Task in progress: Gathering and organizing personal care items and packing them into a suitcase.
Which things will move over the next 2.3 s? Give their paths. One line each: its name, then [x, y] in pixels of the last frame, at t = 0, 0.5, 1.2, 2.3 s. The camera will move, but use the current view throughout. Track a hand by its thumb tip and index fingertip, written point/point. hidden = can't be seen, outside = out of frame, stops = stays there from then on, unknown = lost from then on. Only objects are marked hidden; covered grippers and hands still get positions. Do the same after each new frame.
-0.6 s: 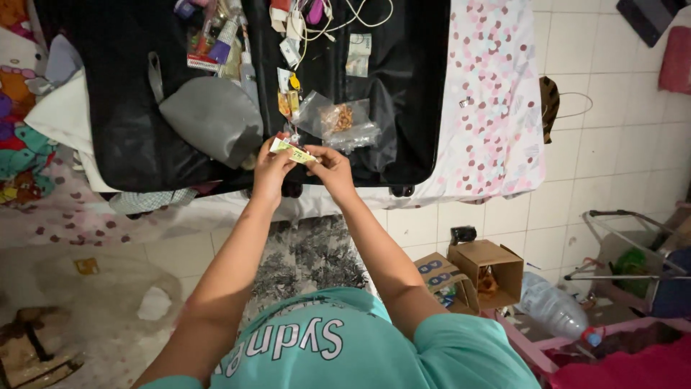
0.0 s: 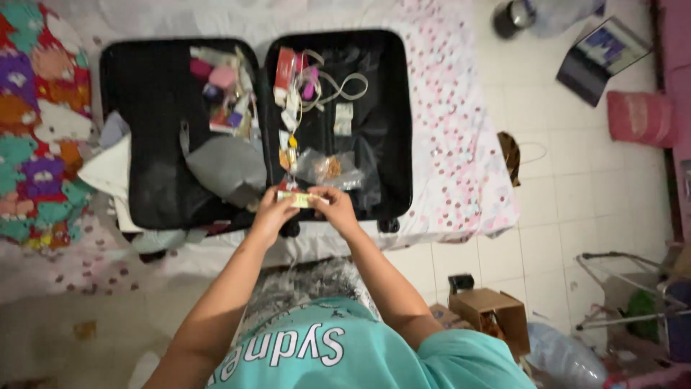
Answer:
small yellow-green and white sachet: [300, 199] [304, 204] [310, 228] [301, 219]
left hand: [291, 198]/[289, 188] [294, 203]/[290, 197] [307, 236]/[309, 224] [295, 231]/[296, 215]
right hand: [311, 199]/[309, 190] [313, 201]/[311, 194] [310, 229]/[313, 213] [299, 230]/[295, 210]

